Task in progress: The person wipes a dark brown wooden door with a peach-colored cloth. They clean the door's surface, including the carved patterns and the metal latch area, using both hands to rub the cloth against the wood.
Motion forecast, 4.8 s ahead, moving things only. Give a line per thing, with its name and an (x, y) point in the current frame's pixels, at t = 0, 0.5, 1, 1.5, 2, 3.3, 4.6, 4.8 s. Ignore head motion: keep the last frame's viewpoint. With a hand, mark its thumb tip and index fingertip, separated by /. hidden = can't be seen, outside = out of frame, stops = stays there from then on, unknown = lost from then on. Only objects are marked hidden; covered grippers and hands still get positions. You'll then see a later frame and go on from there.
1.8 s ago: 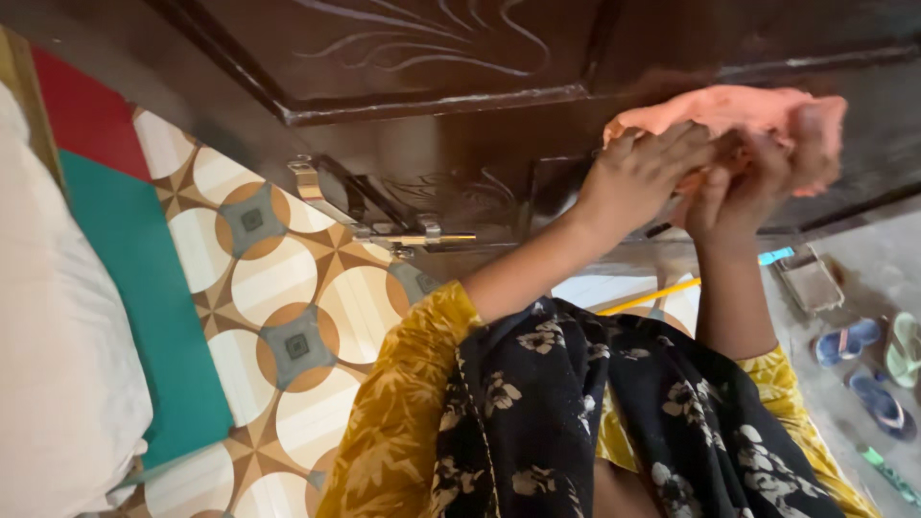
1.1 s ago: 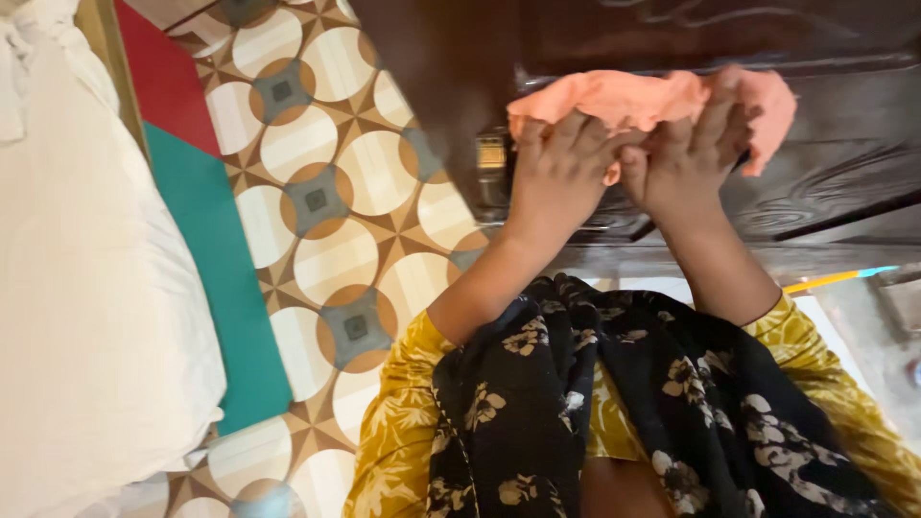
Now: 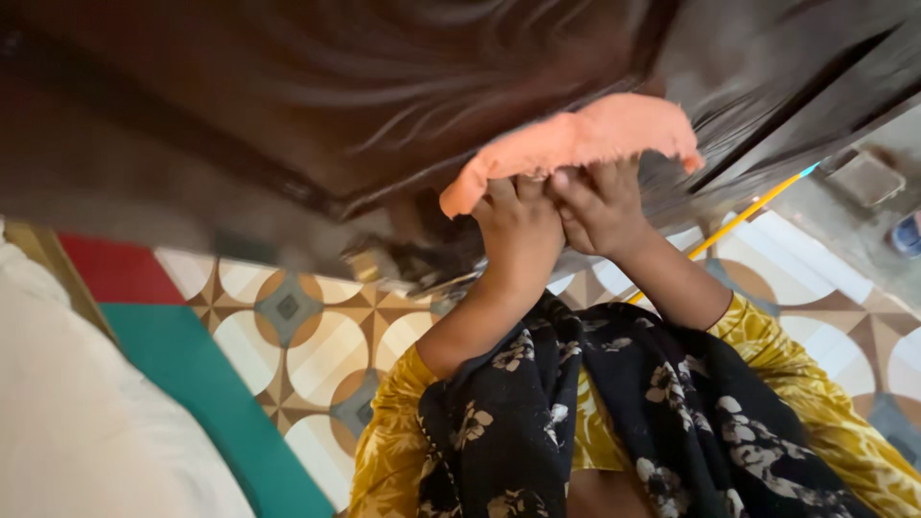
peach-colored cloth: (573, 141) (681, 138) (740, 99) (700, 111) (609, 135) (850, 40) (786, 56) outside
left hand: (554, 194)/(558, 169) (647, 179)/(655, 160) (701, 153)/(709, 131) (667, 171)/(663, 150) (606, 192)/(588, 162) (829, 99)/(837, 76) (795, 113)/(780, 83) (840, 64)/(827, 38)
right hand: (561, 203)/(563, 179) (670, 189)/(684, 149) (709, 164)/(729, 125) (678, 176)/(686, 140) (610, 201)/(600, 163) (828, 111)/(845, 73) (784, 122)/(801, 91) (843, 68)/(862, 25)

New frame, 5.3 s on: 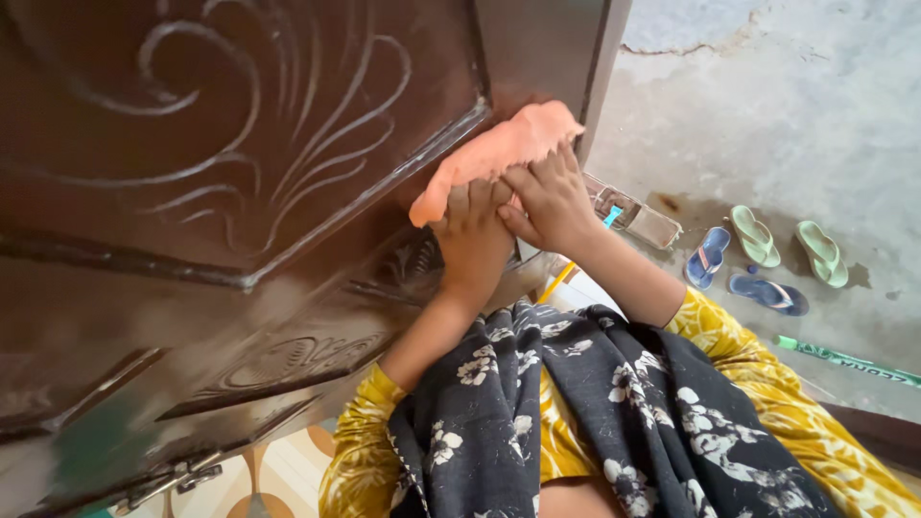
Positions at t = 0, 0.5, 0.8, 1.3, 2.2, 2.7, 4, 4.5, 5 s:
peach-colored cloth: (498, 150) (580, 114) (576, 158) (573, 168) (571, 159) (498, 227) (534, 210) (500, 224) (391, 290)
left hand: (511, 195)/(508, 174) (574, 167)/(541, 122) (562, 198)/(555, 161) (569, 197)/(559, 161) (557, 199)/(557, 180) (486, 273)/(486, 265) (524, 268)/(528, 244) (483, 280)/(493, 255) (387, 339)/(367, 320)
right hand: (501, 208)/(505, 170) (584, 171)/(606, 117) (576, 199)/(581, 164) (571, 210)/(580, 174) (558, 213)/(570, 160) (481, 280)/(490, 240) (521, 262)/(543, 217) (492, 287)/(518, 230) (381, 349)/(381, 314)

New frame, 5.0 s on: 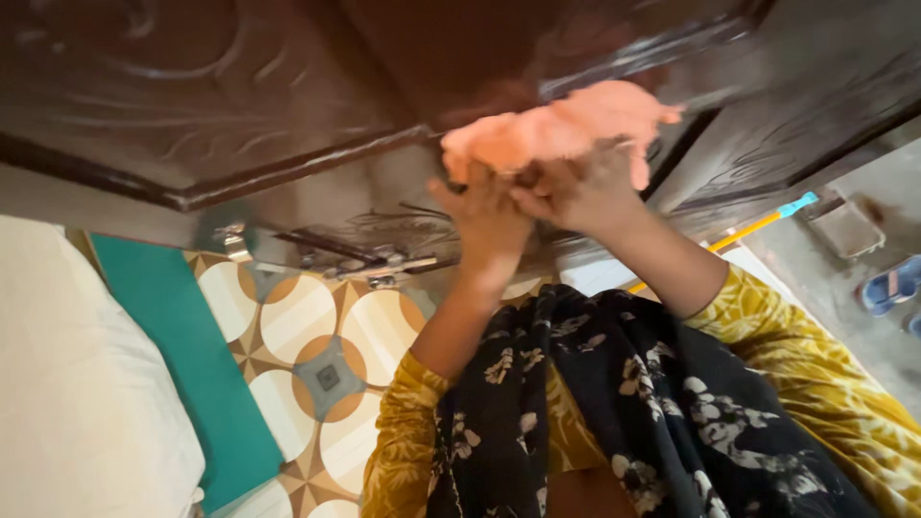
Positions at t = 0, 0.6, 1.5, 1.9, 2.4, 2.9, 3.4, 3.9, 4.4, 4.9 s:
peach-colored cloth: (557, 129) (526, 107) (862, 12) (606, 98) (568, 104) outside (776, 58) (694, 94) (646, 89) (632, 91)
left hand: (523, 187)/(512, 157) (525, 159)/(509, 124) (766, 90)/(820, 58) (578, 164)/(576, 133) (562, 165)/(558, 126) (805, 74)/(880, 29) (730, 114)/(743, 71) (643, 149)/(638, 111) (620, 136)/(614, 100) (624, 141)/(625, 103)
right hand: (522, 191)/(535, 152) (512, 181)/(536, 119) (778, 100)/(862, 19) (582, 169)/(618, 100) (564, 166)/(590, 109) (836, 77)/outside (719, 131)/(809, 55) (639, 156)/(705, 85) (604, 148)/(658, 98) (607, 149)/(652, 101)

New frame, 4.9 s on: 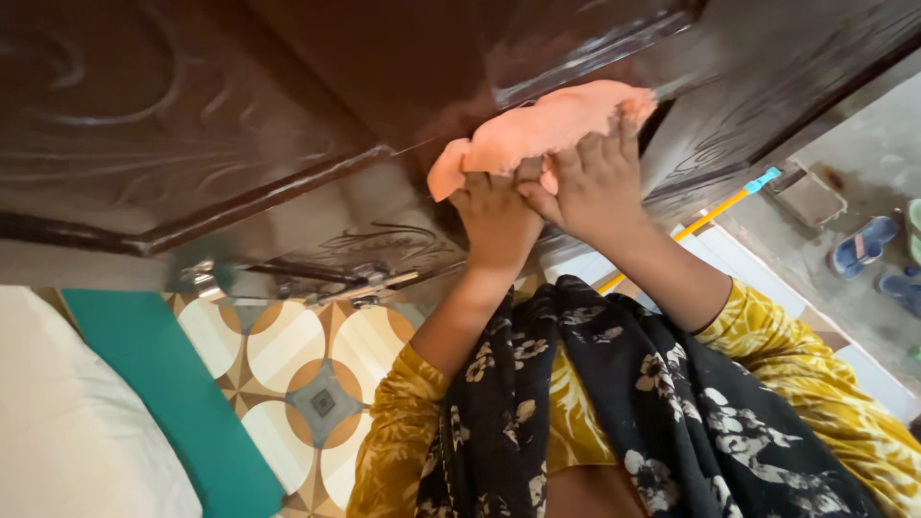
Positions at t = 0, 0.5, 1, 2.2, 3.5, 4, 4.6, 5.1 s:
peach-colored cloth: (538, 129) (695, 77) (746, 95) (446, 238) (410, 153) (411, 203) (405, 263) (414, 279)
left hand: (540, 176)/(533, 142) (661, 136)/(667, 98) (696, 155)/(723, 121) (461, 266)/(435, 244) (412, 206)/(390, 176) (421, 255)/(405, 228) (410, 294)/(383, 260) (408, 298)/(389, 276)
right hand: (524, 187)/(558, 138) (654, 146)/(736, 76) (698, 170)/(775, 89) (443, 295)/(465, 262) (437, 200)/(441, 156) (441, 245)/(446, 208) (415, 280)/(427, 239) (422, 279)/(431, 266)

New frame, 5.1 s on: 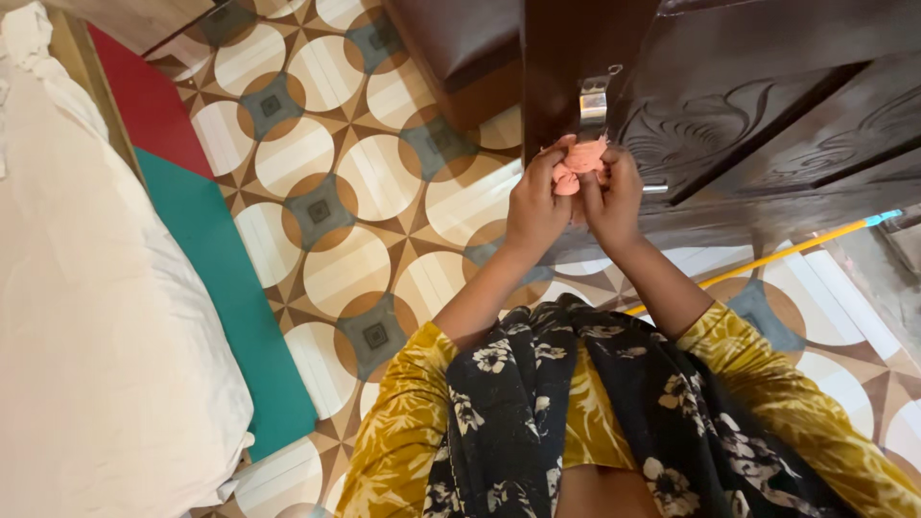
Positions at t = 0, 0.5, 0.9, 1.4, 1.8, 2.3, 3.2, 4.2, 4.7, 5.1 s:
peach-colored cloth: (580, 161) (596, 157) (593, 170) (593, 166) (613, 132) (584, 169) (575, 184) (689, 101) (645, 146) (694, 111)
left hand: (569, 178)/(562, 148) (578, 165)/(573, 138) (579, 175)/(578, 144) (582, 169)/(582, 143) (594, 155)/(585, 118) (577, 185)/(567, 152) (563, 206)/(558, 183) (673, 134)/(694, 107) (655, 150)/(660, 133) (719, 111)/(718, 103)
right hand: (584, 165)/(597, 153) (607, 152)/(613, 143) (602, 165)/(608, 150) (607, 161)/(611, 153) (635, 132)/(646, 122) (594, 172)/(601, 163) (578, 200)/(579, 192) (699, 123)/(719, 109) (644, 171)/(664, 140) (698, 138)/(735, 88)

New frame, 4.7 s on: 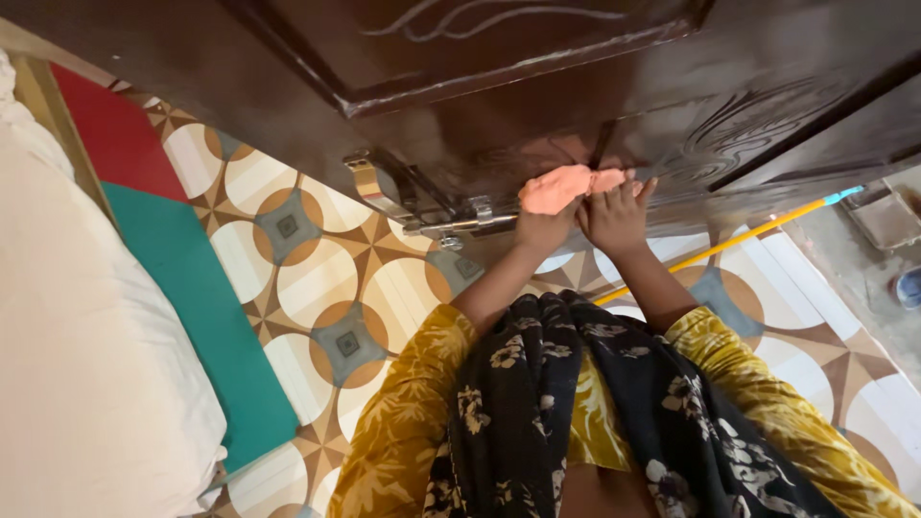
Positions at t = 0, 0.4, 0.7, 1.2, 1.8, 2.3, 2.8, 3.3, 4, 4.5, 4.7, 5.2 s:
peach-colored cloth: (576, 184) (609, 167) (596, 213) (609, 211) (620, 230) (663, 180) (665, 175) (613, 203) (563, 231) (534, 208) (549, 222) (538, 235)
left hand: (582, 195)/(586, 177) (625, 181)/(623, 172) (620, 225)/(623, 214) (621, 238)/(628, 221) (627, 246)/(641, 226) (652, 211)/(659, 194) (645, 210)/(646, 199) (599, 231)/(594, 231) (564, 251)/(568, 240) (529, 244)/(537, 219) (541, 251)/(543, 227) (536, 270)/(539, 244)
right hand: (581, 203)/(597, 174) (622, 183)/(653, 137) (601, 214)/(628, 181) (608, 246)/(632, 207) (614, 263)/(630, 242) (647, 217)/(673, 191) (644, 219)/(685, 181) (610, 236)/(634, 203) (568, 259)/(576, 234) (541, 254)/(549, 226) (546, 261)/(554, 235) (542, 276)/(550, 247)

